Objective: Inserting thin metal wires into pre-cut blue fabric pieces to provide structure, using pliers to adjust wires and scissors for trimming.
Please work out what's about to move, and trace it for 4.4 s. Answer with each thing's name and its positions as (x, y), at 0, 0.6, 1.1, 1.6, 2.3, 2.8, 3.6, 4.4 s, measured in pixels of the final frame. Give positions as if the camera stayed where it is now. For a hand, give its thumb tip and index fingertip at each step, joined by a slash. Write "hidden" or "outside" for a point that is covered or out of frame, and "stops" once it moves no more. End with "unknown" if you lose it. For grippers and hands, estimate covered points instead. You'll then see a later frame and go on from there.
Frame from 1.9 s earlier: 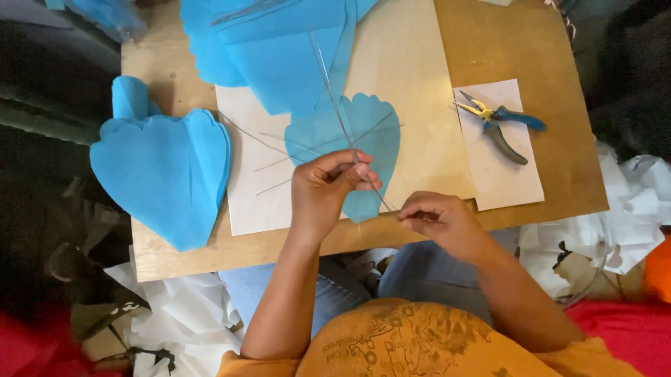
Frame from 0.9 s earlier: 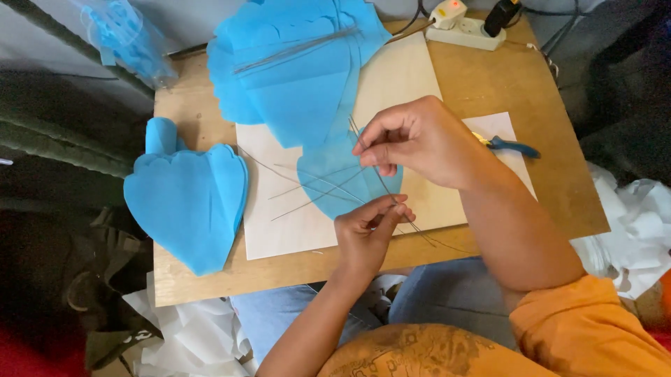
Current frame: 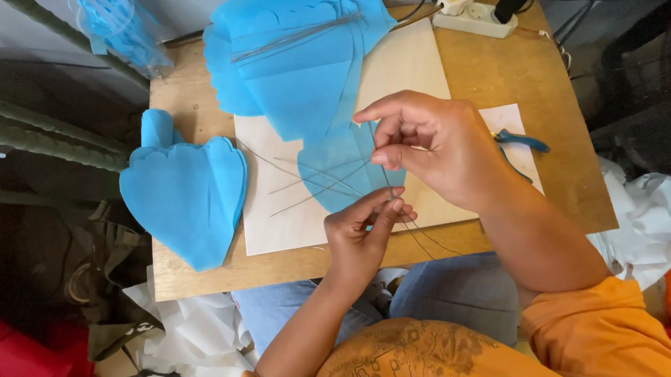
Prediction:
bunch of thin metal wires: (388, 186) (393, 193) (394, 194) (364, 184) (377, 184) (386, 180) (369, 184) (390, 212)
left hand: (398, 205)/(400, 190) (404, 210)/(406, 197) (402, 204)/(402, 195) (373, 190)/(371, 182) (379, 179)/(377, 170) (406, 212)/(400, 197) (428, 217)/(425, 219) (413, 220)/(414, 221)
right hand: (373, 157)/(362, 121) (370, 154)/(356, 121) (372, 152)/(358, 118) (398, 166)/(396, 172) (388, 197)/(388, 199) (395, 193)/(392, 192) (439, 200)/(435, 199) (438, 236)/(442, 235)

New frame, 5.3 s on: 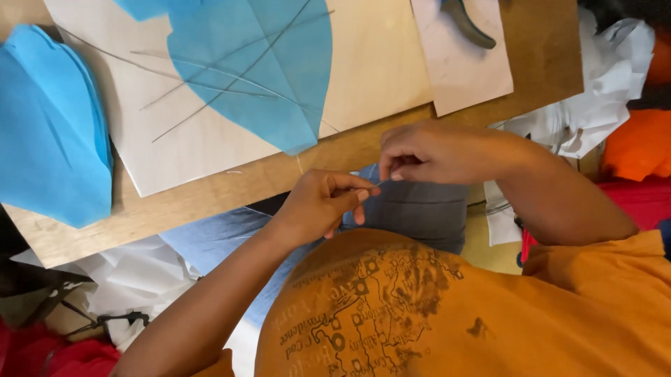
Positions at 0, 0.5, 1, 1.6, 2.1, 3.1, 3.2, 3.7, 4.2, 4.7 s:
blue-handled needle-nose pliers: (457, 10) (480, 17) (495, 22) (440, 222) (418, 211) (419, 209) (413, 208) (417, 204) (419, 203) (427, 209)
bunch of thin metal wires: (335, 194) (364, 208) (368, 208) (352, 212) (340, 224) (324, 231) (323, 231) (318, 231) (314, 226) (308, 226)
left hand: (363, 196)/(375, 190) (375, 209)/(390, 212) (379, 209)/(394, 210) (384, 205)/(393, 200) (394, 206)/(408, 202) (406, 203)/(414, 200) (409, 205)/(418, 205) (416, 205)/(420, 211) (410, 203)/(409, 216) (390, 227)/(404, 227)

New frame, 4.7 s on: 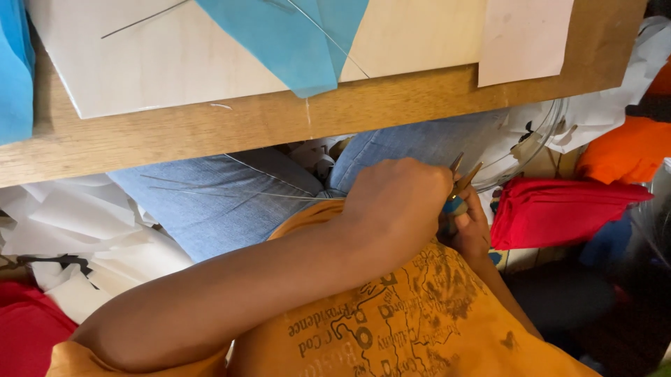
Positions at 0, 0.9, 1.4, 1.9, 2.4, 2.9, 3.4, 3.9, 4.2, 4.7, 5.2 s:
blue-handled needle-nose pliers: (455, 197) (451, 191) (442, 191) (438, 146) (437, 140) (439, 156) (469, 144) outside outside outside outside
bunch of thin metal wires: (315, 198) (316, 193) (317, 193) (305, 171) (305, 164) outside outside stops
coil of thin metal wire: (526, 142) (526, 142) (526, 142) (526, 142) (526, 142) (526, 142) (526, 142) (526, 142) (526, 142) (553, 157) (584, 175)
left hand: (405, 210)/(421, 212) (441, 187)/(421, 213) (435, 184)/(416, 211) (418, 159)/(412, 161) (428, 146)/(417, 157) (381, 19)/(385, 23) (411, 35)/(425, 2) (265, 152)/(268, 142) (224, 127)/(232, 116) (243, 129)/(252, 111) (350, 180)/(370, 173)
right hand: (460, 214)/(451, 207) (454, 209)/(450, 210) (420, 208)/(433, 185) (409, 160)/(419, 160) (412, 156)/(417, 165) (412, 170)/(417, 179) (440, 157)/(461, 134) (491, 1)/outside (486, 7)/outside outside outside

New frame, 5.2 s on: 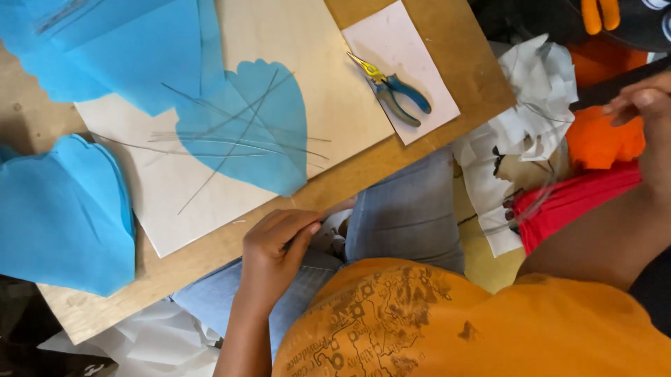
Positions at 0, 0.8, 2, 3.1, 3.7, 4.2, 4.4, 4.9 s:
coil of thin metal wire: (545, 168) (557, 181) (532, 182) (520, 167) (520, 169) (520, 168) (515, 166) (514, 166)
left hand: (315, 224)/(323, 215) (285, 207)/(290, 215) (260, 166)/(261, 162) (270, 159)/(264, 152) (235, 147)/(233, 139) (271, 158)/(269, 152) (288, 163)/(286, 155) (256, 158)/(258, 156)
right hand: (638, 85)/(621, 93) (405, 174)/(394, 175) (353, 198)/(335, 184) (339, 198)/(310, 186) (339, 199)/(315, 183) (335, 194)/(313, 177) (317, 178)/(304, 165) (322, 183)/(308, 178)

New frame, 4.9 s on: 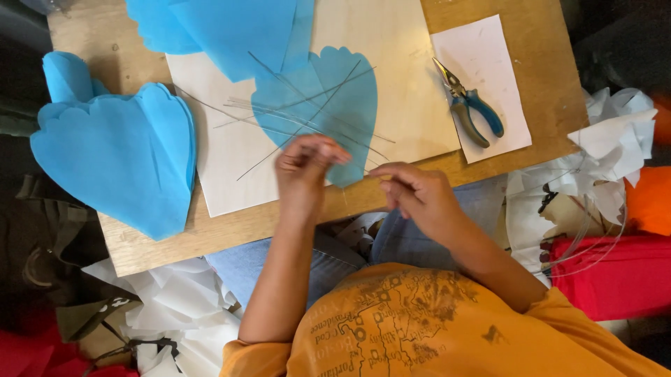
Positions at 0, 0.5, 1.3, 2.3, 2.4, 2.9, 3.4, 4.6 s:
coil of thin metal wire: (583, 212) (593, 222) (598, 225) (588, 211) (587, 212) (593, 213) (595, 218) (591, 210)
left hand: (329, 144)/(331, 143) (312, 138)/(310, 135) (322, 146)/(318, 144) (243, 115)/(245, 110) (252, 113)/(255, 112) (257, 103)/(259, 108) (230, 105)/(249, 110) (191, 64)/(194, 54)
right hand: (385, 184)/(374, 175) (409, 186)/(397, 181) (432, 190)/(420, 194) (459, 158)/(447, 154) (457, 160)/(447, 154) (460, 162)/(448, 156) (459, 165)/(446, 162) (464, 161)/(452, 155)

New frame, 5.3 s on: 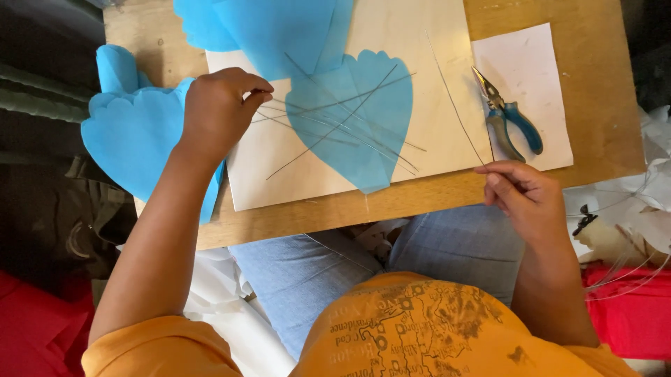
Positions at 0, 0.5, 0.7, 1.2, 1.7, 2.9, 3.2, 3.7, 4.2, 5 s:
coil of thin metal wire: (625, 241) (621, 241) (622, 241) (625, 243) (626, 241) (635, 258) (656, 267) (650, 261) (646, 262) (639, 257)
single thin metal wire: hidden hidden hidden hidden hidden (246, 80) (354, 104) (403, 117) (389, 134) (390, 145)
left hand: (266, 94)/(270, 90) (216, 76)/(227, 77) (240, 100)/(252, 102) (268, 111)/(283, 109) (272, 87)/(289, 86) (243, 42)/(234, 38) (357, 99)/(355, 81) (424, 139)/(421, 130) (368, 117)/(376, 117) (368, 123)/(374, 125)
right hand: (491, 177)/(479, 170) (489, 178)/(477, 169) (491, 177)/(479, 170) (491, 179)/(479, 173) (492, 178)/(480, 172) (496, 179)/(483, 170) (494, 170)/(483, 166) (452, 172)/(443, 172) (450, 186)/(441, 190) (448, 195)/(440, 201)

